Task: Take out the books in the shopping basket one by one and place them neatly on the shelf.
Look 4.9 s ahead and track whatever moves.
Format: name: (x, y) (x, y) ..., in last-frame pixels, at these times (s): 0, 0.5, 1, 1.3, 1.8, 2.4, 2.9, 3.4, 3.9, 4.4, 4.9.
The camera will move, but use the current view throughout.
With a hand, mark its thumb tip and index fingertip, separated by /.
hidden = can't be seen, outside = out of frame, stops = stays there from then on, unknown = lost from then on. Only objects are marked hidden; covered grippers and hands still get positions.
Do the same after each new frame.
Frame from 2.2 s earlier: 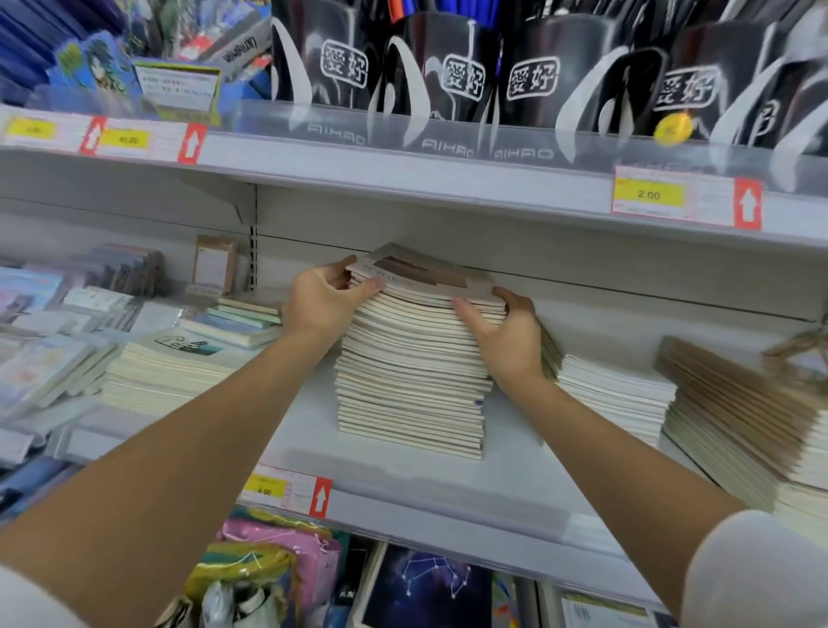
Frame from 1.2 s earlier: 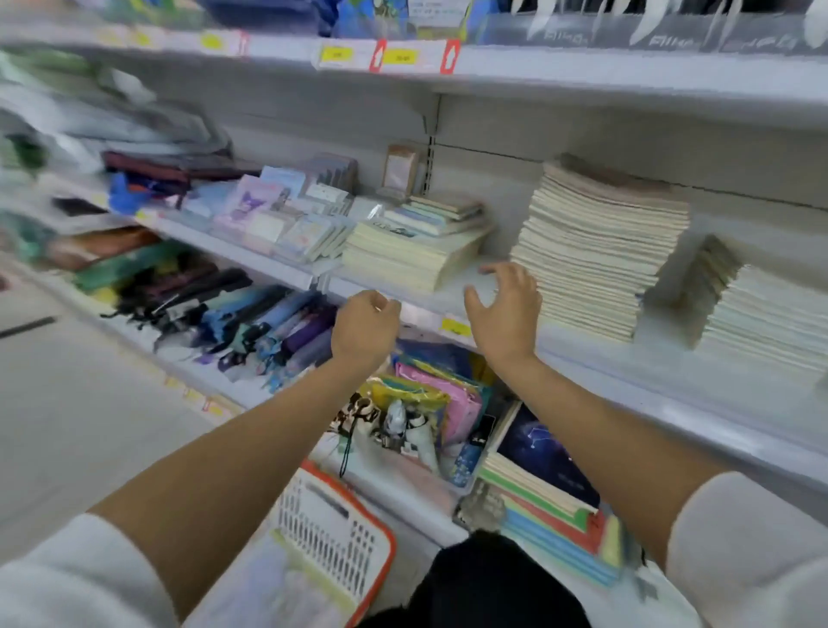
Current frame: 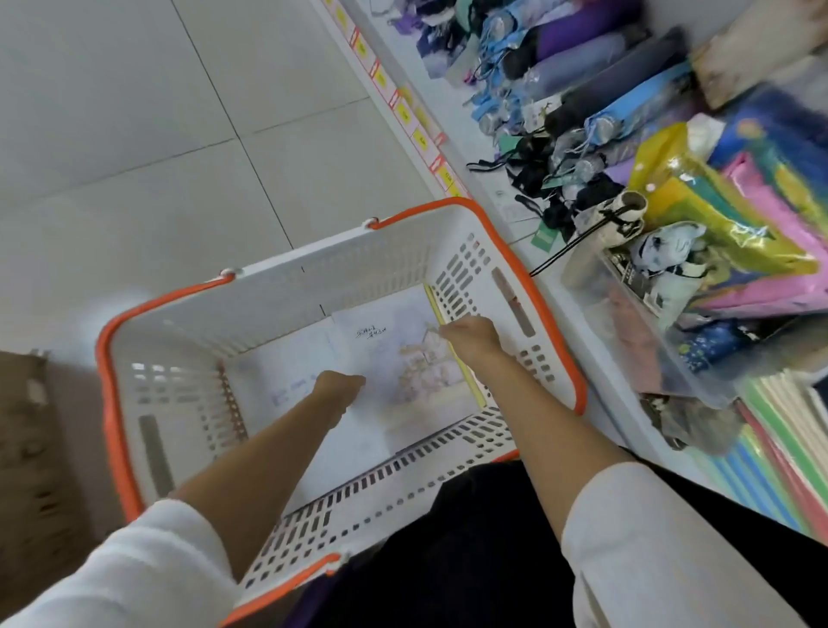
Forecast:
lavender notebook with watercolor house: (401, 369) (359, 383) (324, 397) (322, 397) (367, 375) (692, 272) hidden hidden hidden hidden hidden
pale blue-white notebook: (295, 395) (295, 395) (305, 428) (305, 426) (329, 428) (715, 378) hidden hidden hidden hidden hidden
left hand: (363, 383)/(355, 392) (309, 395)/(306, 397) (276, 403)/(247, 422) (274, 382)/(266, 401) (309, 331)/(313, 342) (496, 142)/(495, 139) unknown
right hand: (444, 333)/(450, 351) (439, 368)/(438, 373) (383, 441)/(387, 398) (371, 434)/(377, 397) (421, 362)/(430, 370) (793, 330)/(758, 305) unknown

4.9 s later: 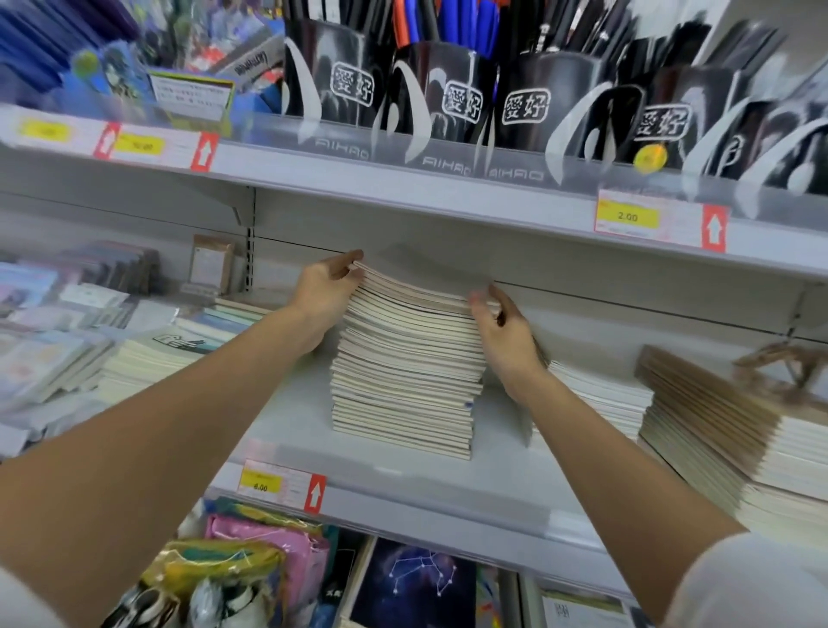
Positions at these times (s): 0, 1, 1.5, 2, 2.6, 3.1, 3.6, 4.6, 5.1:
lavender notebook with watercolor house: (424, 282) (401, 313) stops
left hand: (359, 269)/(361, 252) (50, 604)/outside outside outside outside outside outside outside outside
right hand: (474, 291)/(487, 287) (161, 564)/(177, 531) outside outside outside outside outside outside outside

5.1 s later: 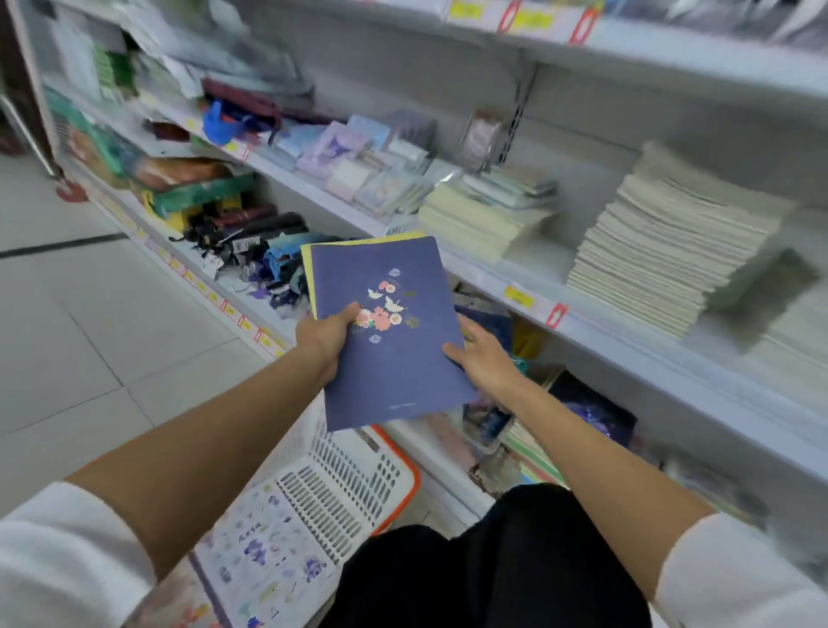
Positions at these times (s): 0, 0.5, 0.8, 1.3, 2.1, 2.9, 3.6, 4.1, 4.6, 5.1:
navy notebook with flowers: (391, 330) (629, 203) (709, 178) (735, 167) (721, 158) (745, 171) stops
yellow illustrated notebook: (349, 243) (551, 135) hidden hidden hidden hidden hidden hidden hidden hidden
white notebook with purple cartoon figures: (265, 557) (265, 557) (265, 557) (265, 557) (265, 557) (265, 557) (265, 557) (262, 558) (212, 597) (231, 576)
pink illustrated notebook: (179, 602) (179, 602) (179, 602) (179, 602) (179, 602) (179, 602) (179, 602) (179, 602) (135, 586) (175, 594)
left hand: (362, 302)/(343, 317) (606, 180)/(594, 189) (643, 176)/(638, 159) (685, 155)/(659, 135) (676, 147)/(651, 143) (434, 257)/(436, 262) (223, 477)/(225, 480) (245, 578)/(207, 610) outside (208, 620)/(198, 617)
right hand: (443, 346)/(435, 321) (713, 239)/(707, 216) (784, 215)/(775, 205) outside (768, 180)/(786, 189) (506, 284)/(508, 271) (313, 474)/(309, 461) (316, 503)/(315, 489) (324, 514)/(315, 503) (326, 494)/(318, 487)

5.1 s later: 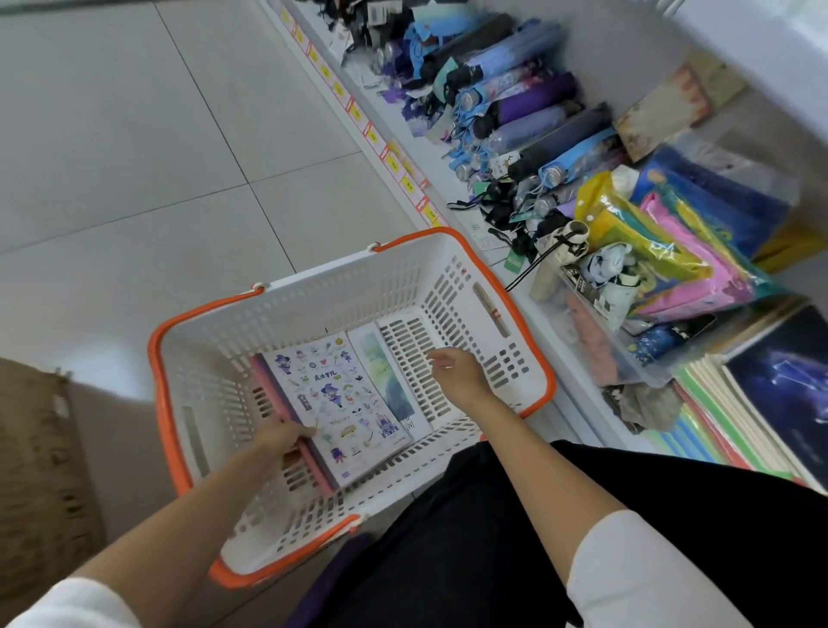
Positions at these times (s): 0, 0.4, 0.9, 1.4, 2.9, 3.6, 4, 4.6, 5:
white notebook with purple cartoon figures: (336, 408) (431, 336) outside hidden hidden hidden hidden hidden hidden
pink illustrated notebook: (287, 417) (350, 341) (748, 314) hidden hidden hidden hidden hidden hidden
left hand: (315, 437)/(306, 429) (373, 348)/(382, 330) (655, 107)/(664, 115) unknown
right hand: (439, 368)/(430, 357) (467, 322)/(486, 304) outside unknown

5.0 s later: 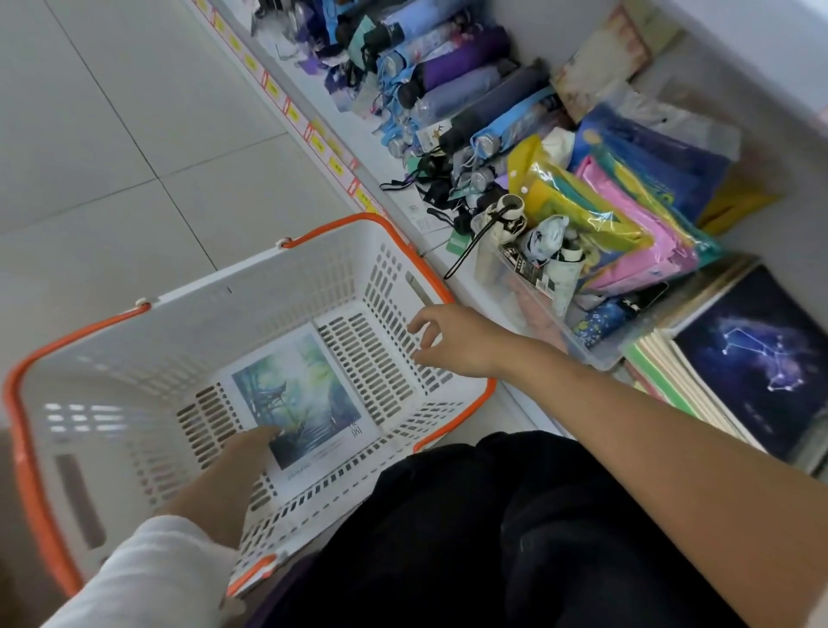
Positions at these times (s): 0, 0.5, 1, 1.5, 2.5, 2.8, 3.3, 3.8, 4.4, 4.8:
white notebook with green pavilion painting: (298, 407) (294, 406) (390, 292) hidden hidden hidden hidden hidden hidden hidden
left hand: (283, 432)/(270, 440) (293, 426)/(281, 426) (329, 287)/(355, 280) outside unknown
right hand: (412, 355)/(406, 330) (430, 334)/(423, 322) (498, 299)/(513, 270) unknown

